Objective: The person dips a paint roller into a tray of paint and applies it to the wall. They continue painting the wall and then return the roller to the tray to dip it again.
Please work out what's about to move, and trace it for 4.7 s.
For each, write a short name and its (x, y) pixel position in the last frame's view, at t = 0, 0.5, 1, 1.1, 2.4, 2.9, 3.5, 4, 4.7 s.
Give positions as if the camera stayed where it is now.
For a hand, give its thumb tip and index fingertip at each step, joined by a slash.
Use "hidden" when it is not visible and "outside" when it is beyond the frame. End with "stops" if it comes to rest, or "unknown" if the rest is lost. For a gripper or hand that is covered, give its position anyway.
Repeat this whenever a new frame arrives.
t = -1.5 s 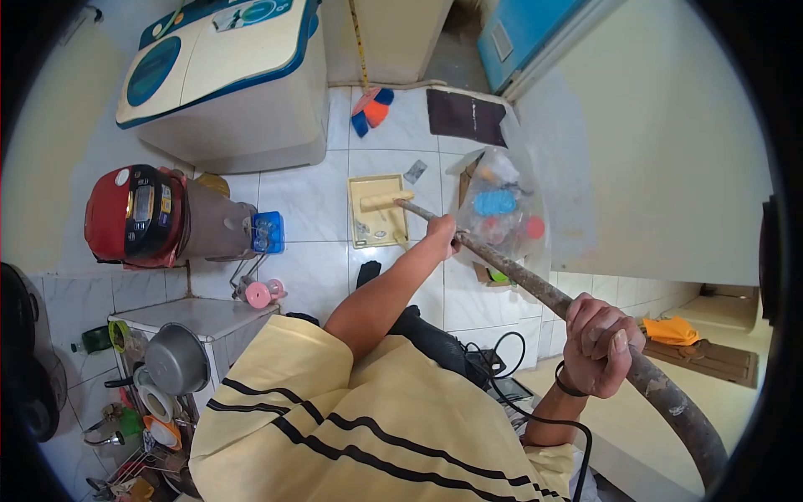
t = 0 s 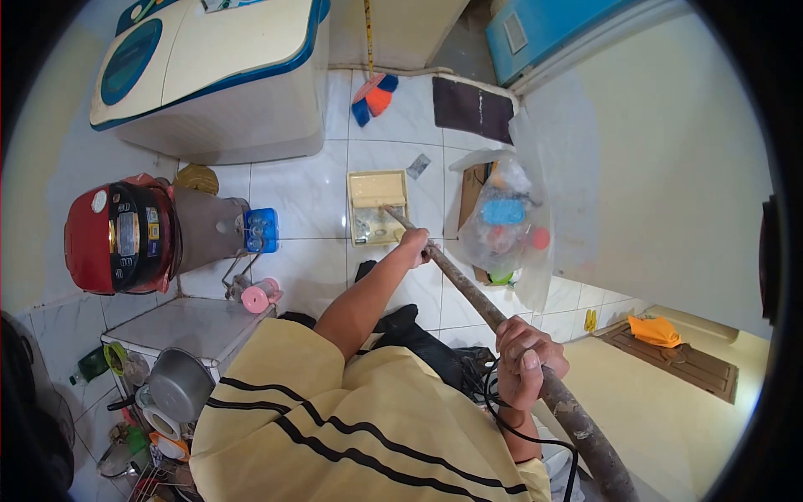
paint roller on a long wooden pole: (452, 272) (457, 275) (455, 276) (455, 274) (459, 281) (455, 285) (461, 290) (460, 277) (453, 277)
left hand: (426, 232)/(427, 234) (432, 238)/(432, 240) (429, 236)/(429, 238) (429, 234)/(429, 236) (433, 241)/(433, 244) (430, 240)/(431, 243) (435, 253)/(435, 255) (432, 232)/(433, 235) (432, 244)/(434, 247)
right hand: (528, 355)/(525, 369) (549, 356)/(545, 371) (535, 363)/(529, 373) (534, 362)/(528, 372) (546, 369)/(541, 380) (526, 381)/(521, 389) (555, 379)/(548, 388) (539, 367)/(534, 376) (475, 309)/(478, 314)

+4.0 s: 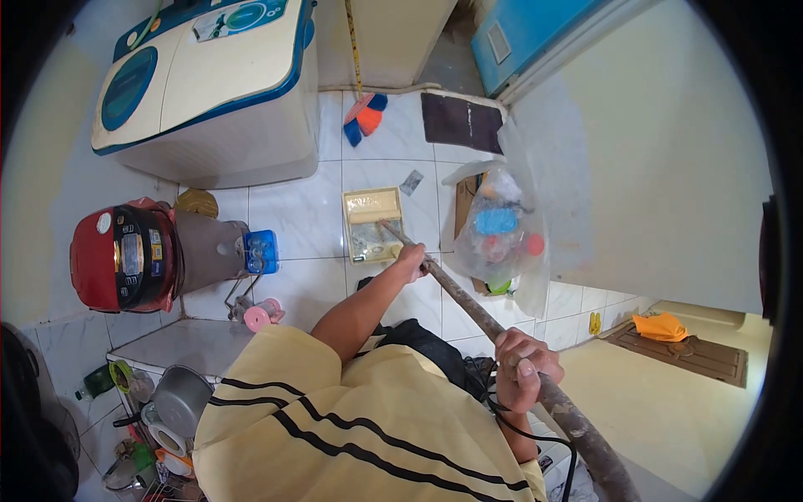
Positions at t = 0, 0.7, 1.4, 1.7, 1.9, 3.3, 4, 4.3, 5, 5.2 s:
right hand: (524, 363)/(521, 373) (461, 313)/(465, 318) (448, 300)/(447, 314) (458, 302)/(457, 315) (451, 302)/(450, 315) (450, 295)/(451, 307) (459, 295)/(457, 307) (453, 295)/(453, 306) (461, 298)/(464, 312) (458, 298)/(456, 309)

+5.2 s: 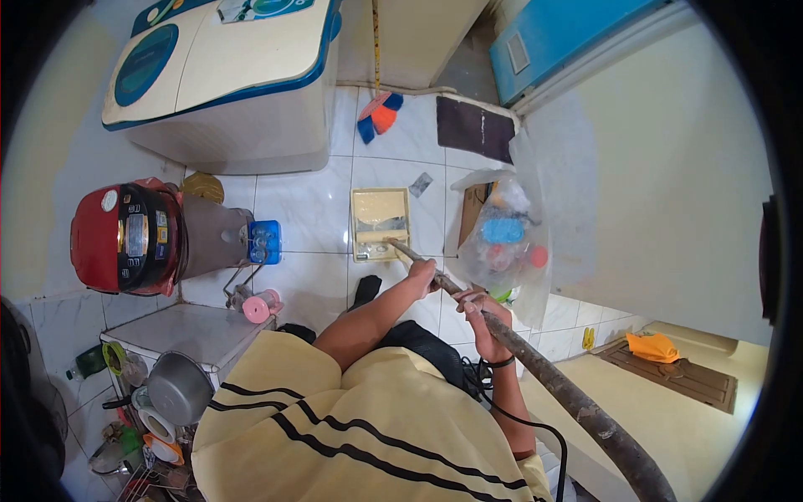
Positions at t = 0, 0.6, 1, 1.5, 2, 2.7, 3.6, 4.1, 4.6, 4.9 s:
paint roller on a long wooden pole: (448, 285) (453, 284) (451, 285) (456, 286) (467, 275) (701, 290) (720, 322) (711, 325) (709, 333) (704, 330)
left hand: (435, 262)/(435, 264) (437, 256)/(440, 261) (436, 258)/(436, 260) (442, 259)/(441, 262) (447, 245)/(445, 251) (648, 268)/(652, 252) (701, 322)/(698, 314) (686, 323)/(686, 317) (679, 329)/(681, 322) (666, 323)/(670, 317)
right hand: (468, 305)/(465, 316) (475, 306)/(472, 316) (470, 304)/(469, 315) (479, 306)/(477, 316) (498, 285)/(487, 294) unknown

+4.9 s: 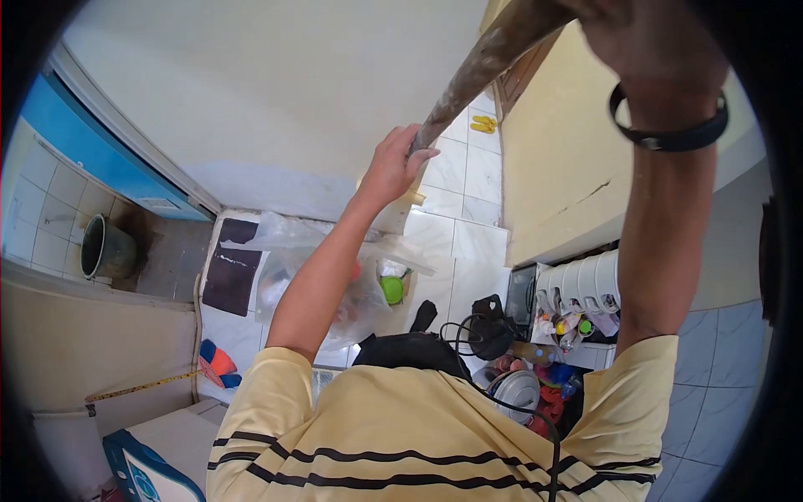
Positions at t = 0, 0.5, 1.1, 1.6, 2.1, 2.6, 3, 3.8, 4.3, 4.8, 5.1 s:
paint roller on a long wooden pole: (442, 115) (419, 128) (398, 165) (405, 180) (419, 153) (432, 111) (453, 138) (505, 123) (467, 113) (472, 133) (486, 148)
left hand: (434, 152)/(426, 134) (410, 169)/(403, 155) (401, 190)/(392, 181) (403, 201)/(395, 198) (411, 184)/(399, 179) (427, 148)/(405, 147) (444, 170)/(422, 167) (495, 155)/(477, 140) (450, 177)/(444, 177) (449, 189)/(442, 188) (473, 171)/(463, 167)

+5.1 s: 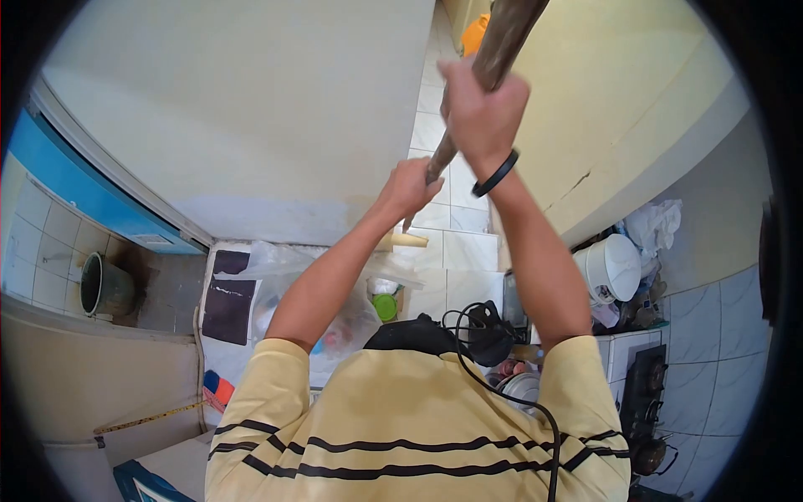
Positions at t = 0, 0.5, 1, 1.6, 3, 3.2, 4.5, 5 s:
paint roller on a long wooden pole: (442, 157) (477, 86) (444, 155) (425, 185) (238, 86) (256, 123) (265, 138) (237, 135)
left hand: (439, 181)/(429, 179) (481, 123)/(450, 123) (444, 179)/(434, 176) (429, 201)/(420, 198) (294, 106)/(282, 110) (297, 146)/(287, 147) (303, 162)/(294, 164) unknown

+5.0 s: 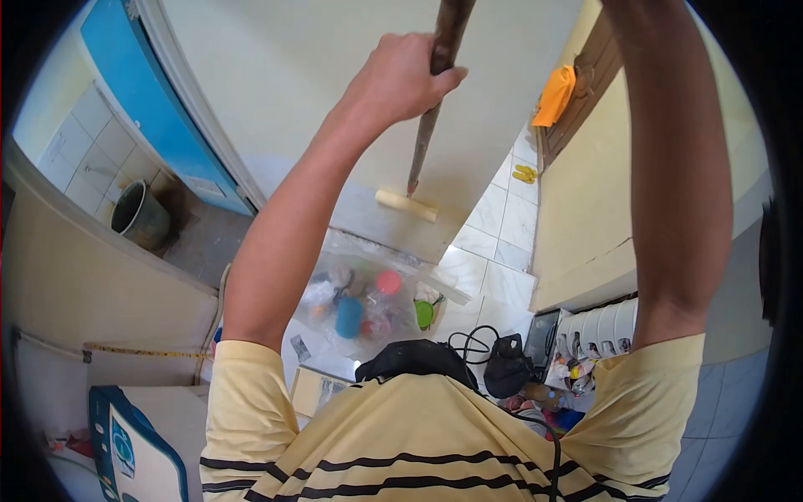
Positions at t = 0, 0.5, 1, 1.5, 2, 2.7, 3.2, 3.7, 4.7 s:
paint roller on a long wooden pole: (443, 96) (495, 60) (409, 266) (318, 441) (307, 464) outside outside (308, 497) (311, 489)

